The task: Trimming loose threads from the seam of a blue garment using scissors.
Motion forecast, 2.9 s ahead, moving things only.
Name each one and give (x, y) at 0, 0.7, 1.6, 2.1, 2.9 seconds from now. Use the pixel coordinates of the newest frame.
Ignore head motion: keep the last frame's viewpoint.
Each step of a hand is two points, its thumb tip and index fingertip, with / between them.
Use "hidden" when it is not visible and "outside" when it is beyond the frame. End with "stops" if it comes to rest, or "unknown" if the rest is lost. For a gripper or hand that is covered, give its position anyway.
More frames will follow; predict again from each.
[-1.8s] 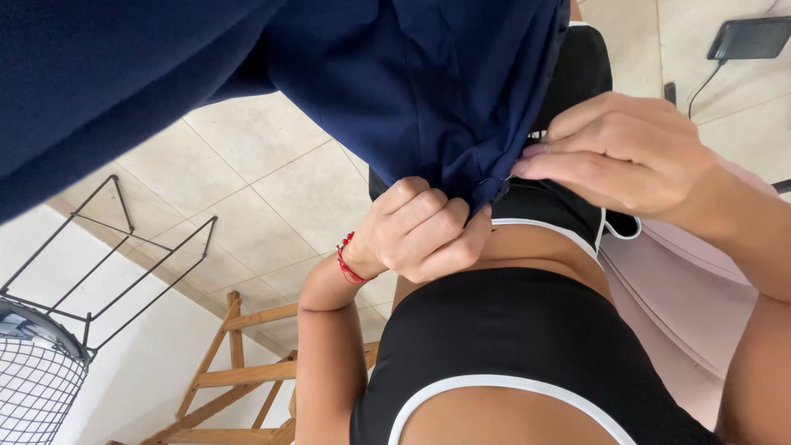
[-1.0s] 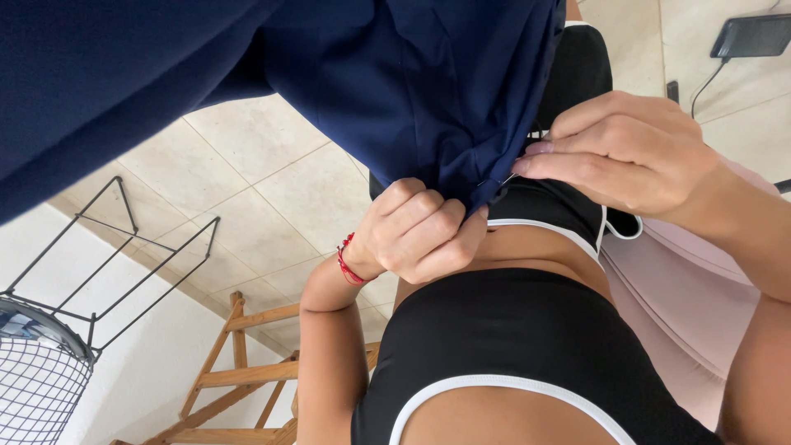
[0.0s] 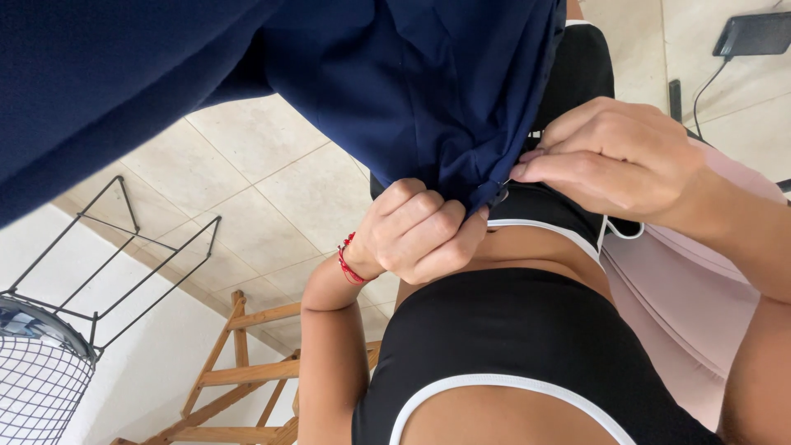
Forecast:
left hand: (471, 208)/(478, 214) (459, 190)/(469, 183) (461, 199)/(478, 191) (456, 197)/(455, 226) (464, 205)/(464, 208)
right hand: (519, 156)/(513, 168) (517, 157)/(510, 163) (516, 178)/(509, 165) (522, 169)/(513, 157) (517, 166)/(512, 158)

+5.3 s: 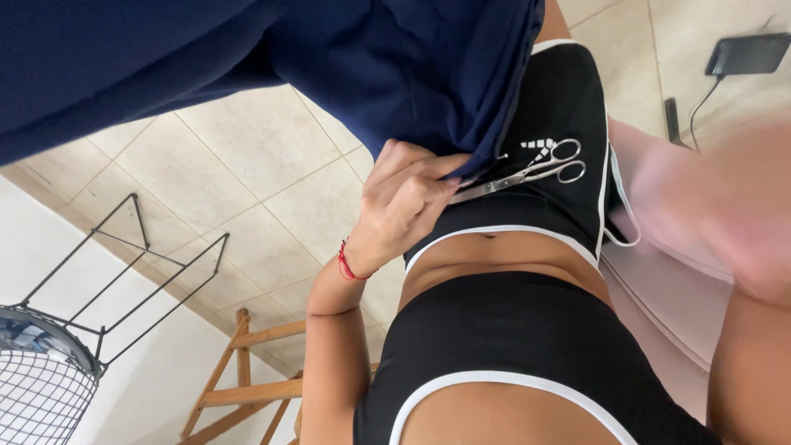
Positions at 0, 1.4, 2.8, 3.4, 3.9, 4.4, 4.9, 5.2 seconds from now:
navy blue garment: (334, 56) (326, 60) (326, 69) stops
sewing needle with dark thread: hidden (768, 214) (488, 143) (490, 143) (497, 138) stops
left hand: (453, 174)/(446, 189) (453, 172)/(472, 161) (466, 164)/(468, 174) (462, 167)/(457, 188) (466, 165)/(452, 193) (467, 166)/(450, 199) stops
right hand: (642, 172)/(597, 156) (728, 65)/(632, 80) (513, 112)/(497, 125) (518, 109)/(499, 128) (515, 97)/(510, 121) (510, 107)/(506, 125) (518, 99)/(507, 122) (519, 94)/(505, 126)

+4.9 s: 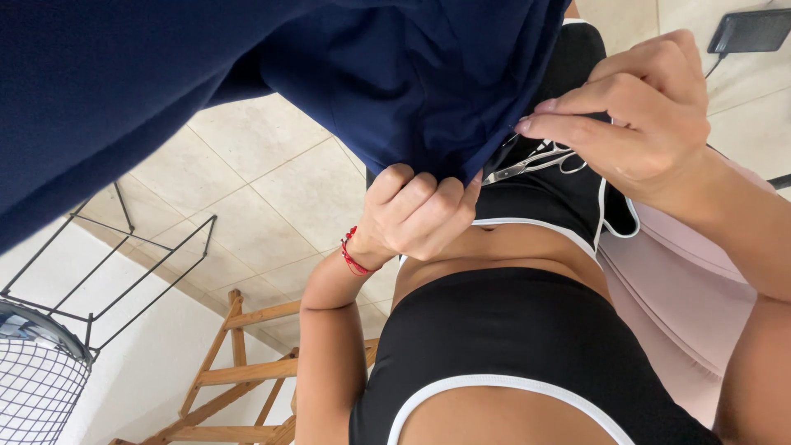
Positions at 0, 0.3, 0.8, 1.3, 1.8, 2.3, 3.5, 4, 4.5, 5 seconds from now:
sewing needle with dark thread: (509, 138) (508, 141) (506, 142) (501, 147) (503, 147) (502, 155) (508, 163) stops
left hand: (475, 169)/(457, 200) (476, 170)/(456, 203) (456, 177)/(470, 183) (448, 177)/(451, 192) (449, 179)/(454, 195) (452, 194)/(457, 199) (456, 197)/(456, 214) (457, 197)/(458, 213) (454, 195)/(456, 216) (459, 200)/(458, 218)
right hand: (533, 95)/(520, 120) (534, 90)/(517, 125) (535, 118)/(525, 120) (532, 109)/(516, 121) (534, 107)/(514, 121) (519, 141)/(515, 136) (531, 147)/(512, 143) (520, 151)/(527, 142) (524, 157)/(522, 150) (520, 154)/(522, 150)

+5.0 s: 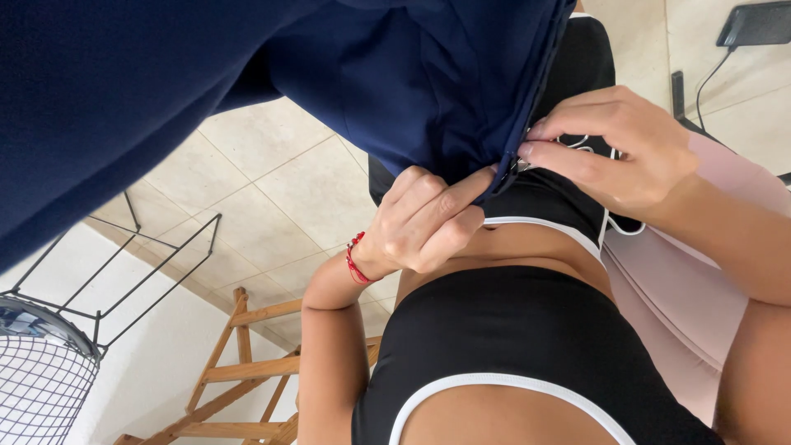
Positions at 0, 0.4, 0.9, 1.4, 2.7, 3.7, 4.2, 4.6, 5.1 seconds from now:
navy blue garment: (328, 62) (327, 61) (329, 62) (328, 62) (329, 53) (323, 49) outside (230, 0) (228, 40)
sewing needle with dark thread: (515, 162) (513, 168) (514, 172) (512, 172) (481, 196) hidden hidden hidden hidden
left hand: (461, 202)/(460, 219) (458, 201)/(460, 216) (462, 206)/(466, 212) (461, 208)/(466, 213) (470, 183)/(459, 195) (459, 161)/(447, 151) (447, 138)/(417, 100) (435, 136)/(421, 121) (455, 126)/(452, 122)
right hand: (523, 155)/(525, 151) (528, 151)/(522, 150) (527, 144)/(519, 156) (523, 158)/(520, 163) (509, 187)/(494, 194) (599, 294)/(588, 301) (425, 15)/outside outside unknown

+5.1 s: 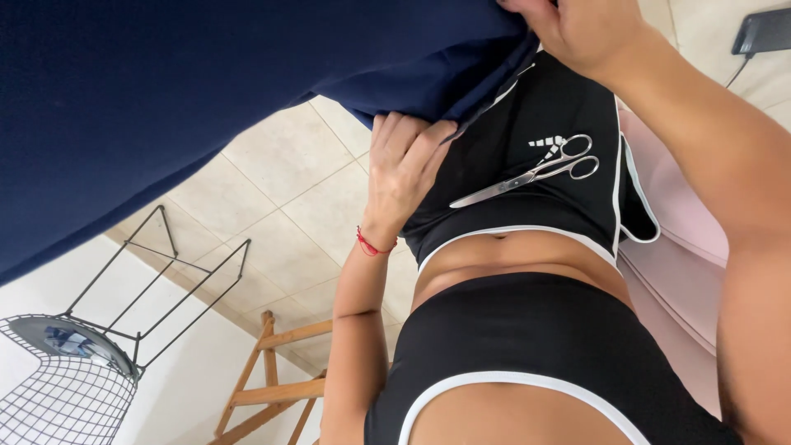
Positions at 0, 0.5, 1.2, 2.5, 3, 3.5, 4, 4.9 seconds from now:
navy blue garment: (247, 62) (277, 79) (289, 78) (294, 74) stops
sewing needle with dark thread: hidden hidden hidden (469, 104) (467, 105) (471, 111) (475, 114) (472, 128)
left hand: (453, 128)/(450, 125) (444, 135)/(451, 130) (434, 131)/(441, 135) (441, 131)/(440, 139) (442, 132)/(441, 141) (443, 135)/(440, 144) (444, 136)/(442, 148) (442, 142)/(434, 167)

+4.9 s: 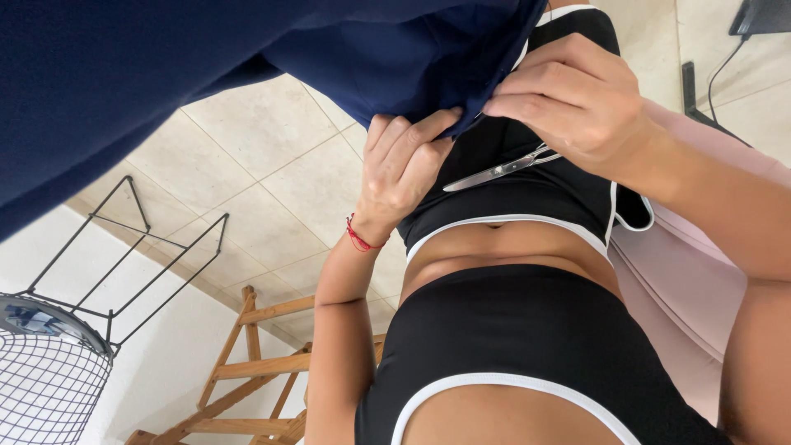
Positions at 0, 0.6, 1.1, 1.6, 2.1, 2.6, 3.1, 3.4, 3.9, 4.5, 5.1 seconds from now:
left hand: (444, 131)/(434, 157) (446, 131)/(438, 158) (450, 131)/(441, 154) (454, 136)/(431, 141) (457, 134)/(432, 134) (458, 141)/(437, 134) (458, 149)/(446, 151) (456, 148)/(448, 157) (461, 152)/(449, 152) (458, 139)/(452, 142) (450, 137)/(434, 121)
right hand: (507, 87)/(486, 98) (497, 77)/(484, 105) (499, 78)/(488, 103) (490, 98)/(508, 115) (497, 89)/(524, 123) (490, 94)/(506, 118) (489, 94)/(494, 117) (494, 100)/(501, 125) (501, 112)/(501, 127) (465, 142)/(479, 141) (462, 293)/(455, 284)

